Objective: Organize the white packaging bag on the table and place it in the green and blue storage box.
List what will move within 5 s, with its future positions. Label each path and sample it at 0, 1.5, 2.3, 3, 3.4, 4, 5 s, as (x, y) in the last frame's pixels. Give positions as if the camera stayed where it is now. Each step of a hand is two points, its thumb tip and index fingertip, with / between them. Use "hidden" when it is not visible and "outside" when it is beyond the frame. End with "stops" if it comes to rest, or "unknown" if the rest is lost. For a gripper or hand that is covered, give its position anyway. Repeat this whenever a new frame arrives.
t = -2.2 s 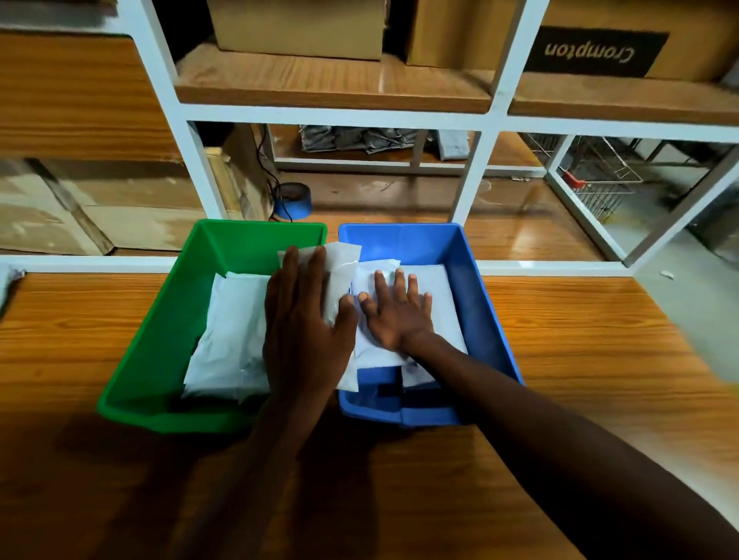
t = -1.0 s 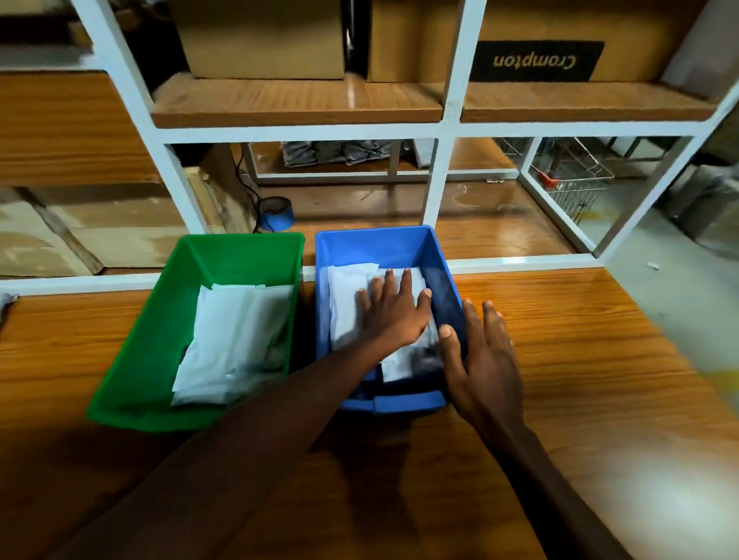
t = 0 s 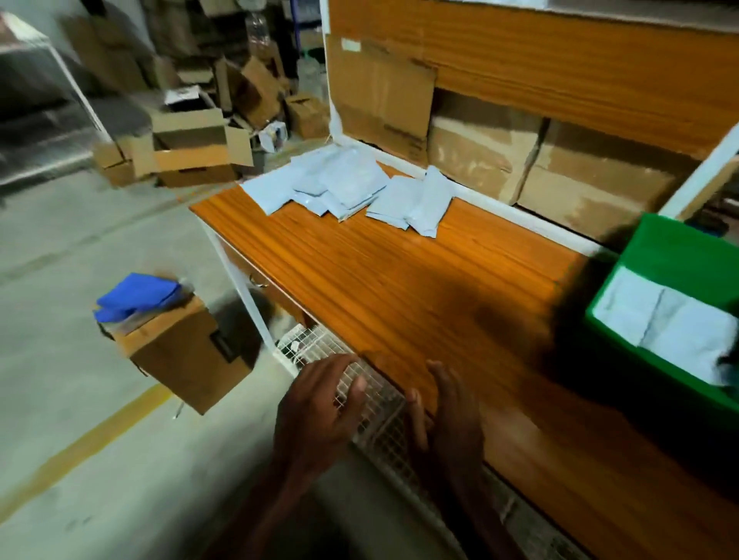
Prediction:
white packaging bag: (356, 179) (321, 168) (317, 157) (337, 244) (378, 348) (624, 396) (621, 251)
white packaging bag: hidden (352, 185) (347, 172) (361, 281) (404, 445) (733, 517) (657, 288)
left hand: (361, 378)/(357, 357) (334, 157)/(347, 150) (329, 157)/(344, 144) (350, 255)/(378, 226) (392, 368)/(442, 341) (662, 417)/(710, 375) (648, 252)/(640, 207)
right hand: (416, 389)/(432, 366) (347, 171)/(368, 170) (336, 170)/(360, 164) (345, 276)/(380, 270) (382, 425)/(436, 447) (693, 497)/outside (643, 282)/(667, 264)

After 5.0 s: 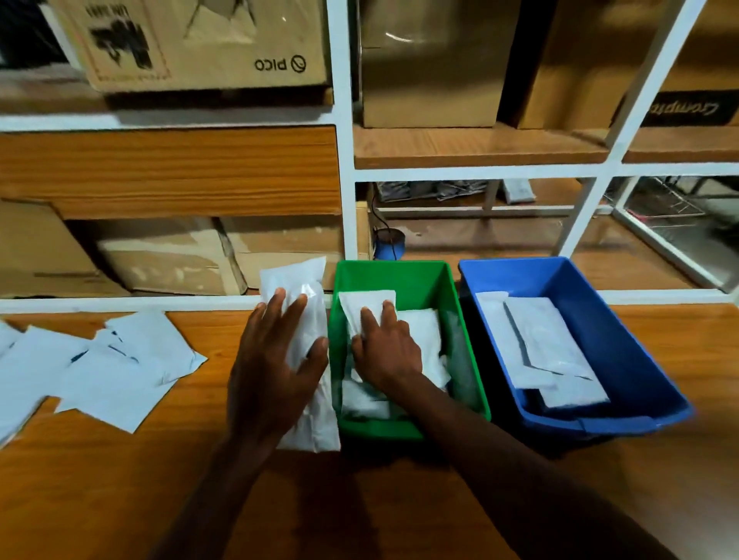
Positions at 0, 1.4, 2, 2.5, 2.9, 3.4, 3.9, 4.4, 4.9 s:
white packaging bag: (300, 352) (419, 335) (412, 339) stops
white packaging bag: (6, 383) (6, 383) (6, 383) (6, 383) (6, 383) (6, 383) (27, 374) (35, 381) outside
white packaging bag: (156, 343) (156, 343) (156, 343) (156, 343) (156, 343) (156, 343) (159, 338) (160, 350) (133, 367)
left hand: (321, 341)/(298, 297) (443, 337)/(435, 306) (386, 365)/(390, 336) unknown
right hand: (357, 337)/(366, 308) (424, 382)/(443, 362) (416, 405)/(437, 384) unknown

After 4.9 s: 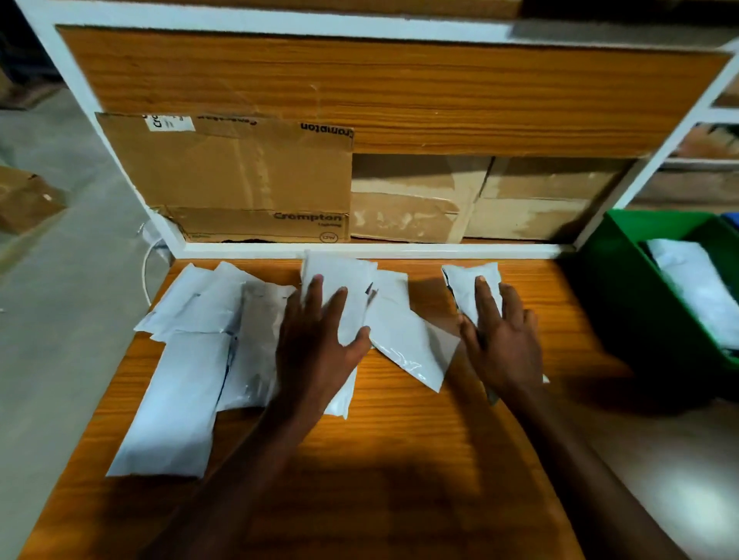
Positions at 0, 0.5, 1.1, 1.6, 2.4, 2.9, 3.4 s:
white packaging bag: (334, 329) (620, 472) outside outside outside outside outside
white packaging bag: (487, 318) outside outside outside outside outside outside
left hand: (367, 332)/(341, 291) (666, 507)/(638, 426) outside outside outside outside outside
right hand: (462, 318)/(482, 282) outside outside outside outside outside outside

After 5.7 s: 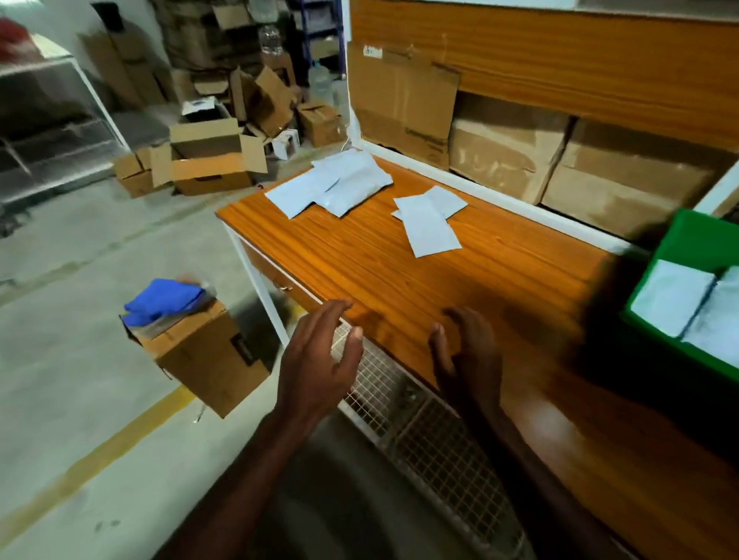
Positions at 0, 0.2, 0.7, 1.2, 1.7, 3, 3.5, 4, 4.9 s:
white packaging bag: (426, 225) (426, 225) (428, 233) (444, 256) (450, 278) outside outside outside (674, 291)
white packaging bag: (440, 202) (440, 202) (440, 202) (433, 212) (441, 228) (683, 434) outside (637, 236) (645, 225)
left hand: (359, 327)/(350, 300) (354, 268)/(351, 247) (374, 195)/(377, 176) (412, 197)/(421, 187) (439, 223)/(452, 208) (694, 478)/outside outside (703, 252)/(723, 202) (676, 236)/(696, 196)
right hand: (440, 329)/(445, 312) (410, 269)/(423, 256) (404, 216)/(414, 201) (421, 228)/(446, 219) (427, 243)/(454, 246) outside outside outside (688, 267)/(719, 266)

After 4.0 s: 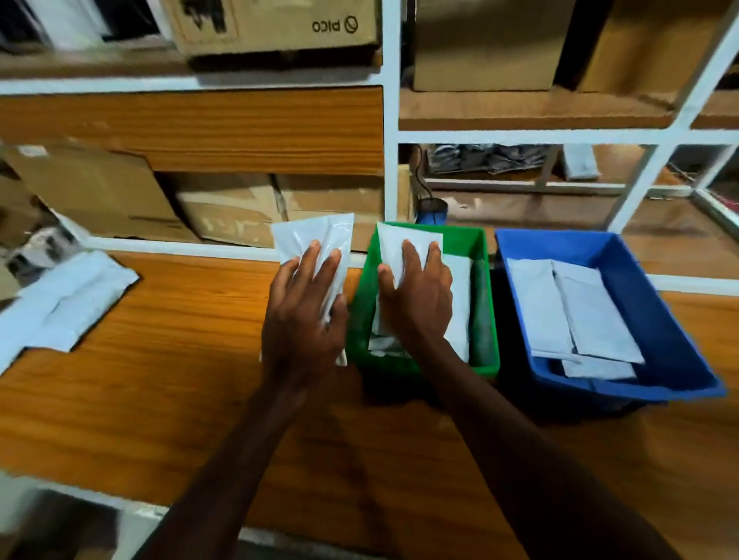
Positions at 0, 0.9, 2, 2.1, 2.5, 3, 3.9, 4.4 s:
white packaging bag: (410, 277) (394, 292) stops
white packaging bag: (312, 283) (335, 259) (446, 285) stops
white packaging bag: (21, 323) (21, 323) (21, 323) (21, 323) (21, 323) (21, 323) (22, 340) (32, 339)
left hand: (338, 292)/(332, 247) (348, 267)/(345, 230) (472, 293)/(469, 268) (458, 292)/(460, 266) (215, 423)/(236, 392) outside (24, 339)/(29, 310) (37, 340)/(38, 313)
right hand: (387, 266)/(408, 241) (390, 273)/(412, 261) (475, 327)/(493, 313) (472, 333)/(494, 321) (276, 442)/(306, 420) (12, 464)/(53, 430) (53, 305)/(83, 286) (53, 310)/(78, 293)

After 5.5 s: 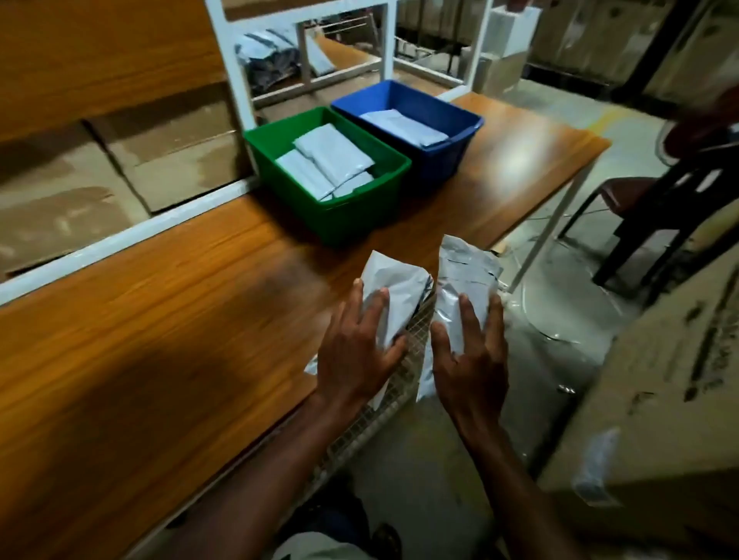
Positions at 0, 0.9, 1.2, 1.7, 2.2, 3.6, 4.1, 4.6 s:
white packaging bag: (375, 318) (458, 108) (415, 93) (364, 107) (371, 107) (419, 114) (419, 114) hidden
white packaging bag: (460, 312) (507, 113) (455, 79) (374, 132) (379, 129) (374, 118) (374, 118) hidden
left hand: (409, 334)/(384, 287) (484, 104)/(454, 86) (440, 82)/(401, 72) (385, 93)/(351, 79) (391, 92)/(358, 77) (446, 82)/(422, 78) (428, 190)/(396, 187) (258, 410)/(208, 417)
right hand: (438, 324)/(463, 294) (503, 111)/(513, 92) (457, 76)/(455, 59) (370, 120)/(361, 107) (375, 109)/(368, 100) (464, 90)/(458, 79) (442, 174)/(421, 165) (283, 361)/(252, 339)

